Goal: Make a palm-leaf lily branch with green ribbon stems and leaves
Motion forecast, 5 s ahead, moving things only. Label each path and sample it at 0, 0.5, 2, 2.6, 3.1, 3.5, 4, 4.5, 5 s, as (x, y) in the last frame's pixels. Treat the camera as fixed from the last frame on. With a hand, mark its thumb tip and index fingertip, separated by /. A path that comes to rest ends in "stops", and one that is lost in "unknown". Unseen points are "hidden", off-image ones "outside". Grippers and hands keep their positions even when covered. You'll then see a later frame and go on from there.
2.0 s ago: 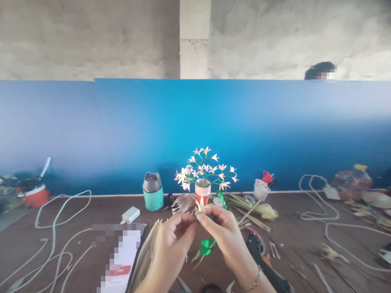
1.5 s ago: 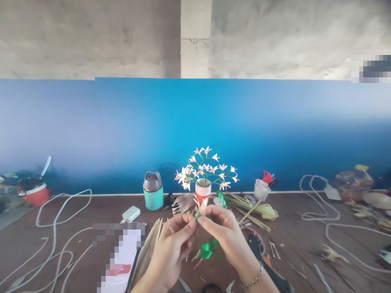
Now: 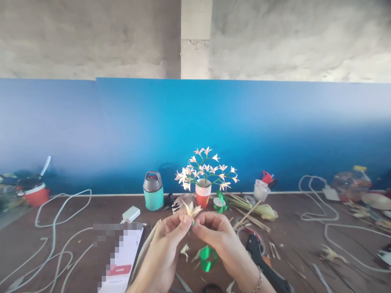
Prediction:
cream palm-leaf lily on a stem: (191, 212) (192, 212) (202, 207) (205, 211) (196, 211) (189, 207) (186, 205) (197, 211) (200, 213)
green ribbon strip: (206, 257) (206, 261) (205, 252) (205, 247) (205, 238) (201, 252) (204, 242) (205, 241) (207, 246)
left hand: (191, 216)/(192, 226) (191, 217)/(195, 222) (196, 221)/(196, 227) (199, 225)/(197, 233) (194, 222)/(191, 224) (187, 215)/(187, 226) (187, 210)/(189, 214) (196, 219)/(198, 229) (202, 224)/(198, 234)
right hand: (191, 226)/(197, 234) (195, 225)/(201, 234) (196, 219)/(196, 221) (201, 221)/(203, 225) (191, 230)/(192, 235) (194, 219)/(198, 230) (196, 213)/(194, 212) (198, 221)/(194, 221) (198, 219)/(202, 229)

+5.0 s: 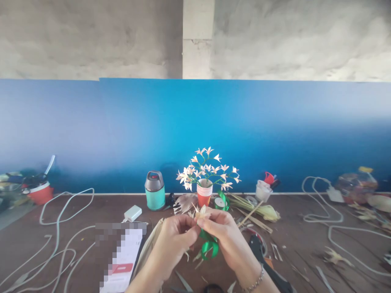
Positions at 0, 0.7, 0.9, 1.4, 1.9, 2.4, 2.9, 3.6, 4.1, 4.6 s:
cream palm-leaf lily on a stem: (201, 213) (197, 215) (201, 218) (200, 214) (198, 212) (193, 209) (201, 219) (196, 210) (197, 211) (186, 205)
green ribbon strip: (208, 246) (204, 242) (209, 248) (205, 241) (204, 242) (205, 241) (209, 252) (207, 246) (204, 242) (197, 247)
left hand: (203, 224)/(199, 234) (198, 228)/(199, 236) (203, 234)/(199, 241) (198, 231)/(202, 235) (194, 228)/(196, 231) (192, 222)/(189, 230) (201, 237)/(196, 241) (193, 224)/(194, 230) (196, 224)/(191, 229) (190, 216)/(186, 226)
right hand: (199, 219)/(203, 229) (199, 224)/(200, 226) (202, 228)/(200, 229) (198, 222)/(202, 226) (197, 220)/(201, 224) (197, 219)/(198, 226) (199, 229)/(197, 234) (196, 221)/(194, 219) (198, 222)/(198, 229) (198, 228)/(205, 230)

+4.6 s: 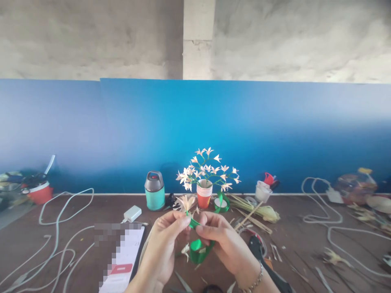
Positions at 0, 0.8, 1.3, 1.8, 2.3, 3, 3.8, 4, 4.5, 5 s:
cream palm-leaf lily on a stem: (186, 205) (202, 214) (201, 211) (202, 214) (200, 216) (198, 209) (199, 209) (201, 209) (203, 211) (202, 208)
green ribbon strip: (197, 247) (204, 250) (185, 242) (205, 247) (205, 249) (202, 243) (198, 231) (206, 244) stops
left hand: (190, 217)/(186, 226) (201, 230)/(196, 237) (192, 229)/(194, 234) (200, 231)/(197, 235) (201, 235)/(199, 242) (199, 224)/(196, 235) (197, 230)/(193, 239) (198, 229)/(195, 238) (200, 219)/(194, 235) (198, 218)/(194, 230)
right hand: (198, 229)/(205, 231) (199, 222)/(199, 227) (195, 219)/(199, 224) (200, 225)/(199, 229) (196, 224)/(199, 231) (201, 218)/(198, 223) (197, 217)/(196, 222) (196, 216)/(194, 222) (198, 219)/(194, 222) (199, 221)/(197, 227)

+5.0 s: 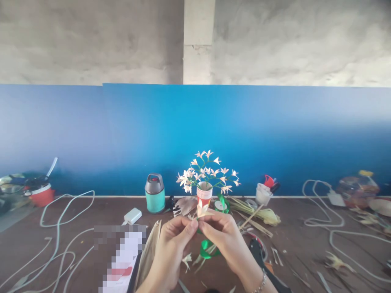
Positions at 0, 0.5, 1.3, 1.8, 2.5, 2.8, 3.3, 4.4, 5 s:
cream palm-leaf lily on a stem: (202, 211) (199, 212) (191, 206) (203, 218) (204, 218) (201, 216) (203, 218) (195, 211) (200, 218)
green ribbon strip: (207, 248) (211, 233) (209, 246) (203, 250) (210, 253) (206, 250) (210, 253) (211, 250) (205, 257)
left hand: (197, 222)/(193, 234) (196, 219)/(195, 231) (189, 213)/(189, 223) (197, 224)/(195, 235) (202, 233)/(201, 240) (198, 231)/(200, 240) (202, 235)/(200, 243) (198, 226)/(192, 232) (199, 236)/(195, 235)
right hand: (198, 224)/(196, 231) (200, 222)/(194, 229) (195, 226)/(199, 232) (198, 226)/(193, 221) (199, 231)/(203, 230) (197, 226)/(197, 225) (198, 230)/(203, 233) (197, 229)/(201, 235) (198, 228)/(195, 229)

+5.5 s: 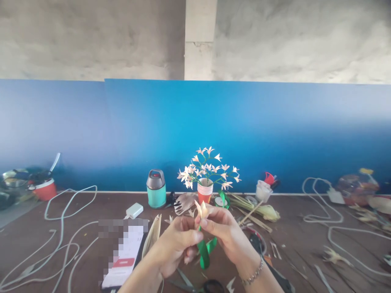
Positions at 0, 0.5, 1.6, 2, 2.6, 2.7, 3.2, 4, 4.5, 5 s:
cream palm-leaf lily on a stem: (202, 212) (205, 208) (194, 200) (201, 206) (204, 208) (203, 208) (204, 209) (203, 208) (193, 202) (204, 209)
green ribbon strip: (205, 251) (210, 244) (212, 242) (209, 238) (209, 239) (206, 238) (213, 246) (206, 239) (210, 240) (209, 245)
left hand: (204, 235)/(199, 236) (207, 228)/(198, 230) (193, 210)/(188, 220) (197, 217)/(189, 224) (204, 222)/(198, 232) (200, 222)/(198, 232) (206, 226)/(197, 231) (197, 224)/(198, 229) (196, 217)/(190, 224) (204, 226)/(199, 234)
right hand: (200, 221)/(199, 226) (202, 216)/(198, 218) (195, 219)/(202, 226) (202, 214)/(196, 213) (199, 214)/(205, 224) (198, 213)/(203, 222) (201, 221)/(201, 223) (200, 217)/(201, 221) (199, 222)/(203, 226) (202, 219)/(201, 225)

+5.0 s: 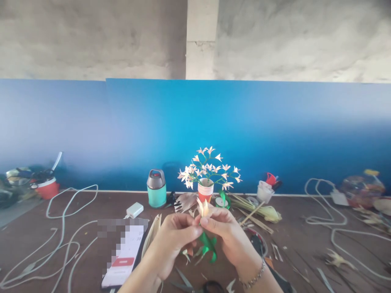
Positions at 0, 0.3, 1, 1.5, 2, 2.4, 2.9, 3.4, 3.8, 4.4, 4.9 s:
cream palm-leaf lily on a stem: (204, 209) (205, 207) (196, 203) (196, 200) (207, 212) (204, 210) (209, 218) (207, 210) (208, 210) (202, 206) (189, 199)
green ribbon strip: (209, 246) (206, 239) (210, 241) (205, 239) (211, 260) (205, 247) (213, 271) (204, 243) (203, 240) (204, 236) (211, 249)
left hand: (203, 226)/(198, 235) (195, 225)/(197, 233) (191, 217)/(191, 226) (194, 218)/(191, 227) (205, 237)/(198, 236) (203, 234)/(196, 238) (205, 249)/(207, 254) (202, 226)/(199, 230) (195, 225)/(197, 231) (197, 219)/(194, 228) (190, 212)/(184, 217)
right hand: (201, 220)/(201, 226) (198, 215)/(200, 219) (199, 219)/(200, 227) (200, 221)/(197, 222) (203, 221)/(201, 224) (199, 219)/(200, 224) (204, 231)/(202, 233) (200, 218)/(199, 222) (200, 216)/(201, 222) (199, 213)/(198, 216) (196, 223)/(204, 231)

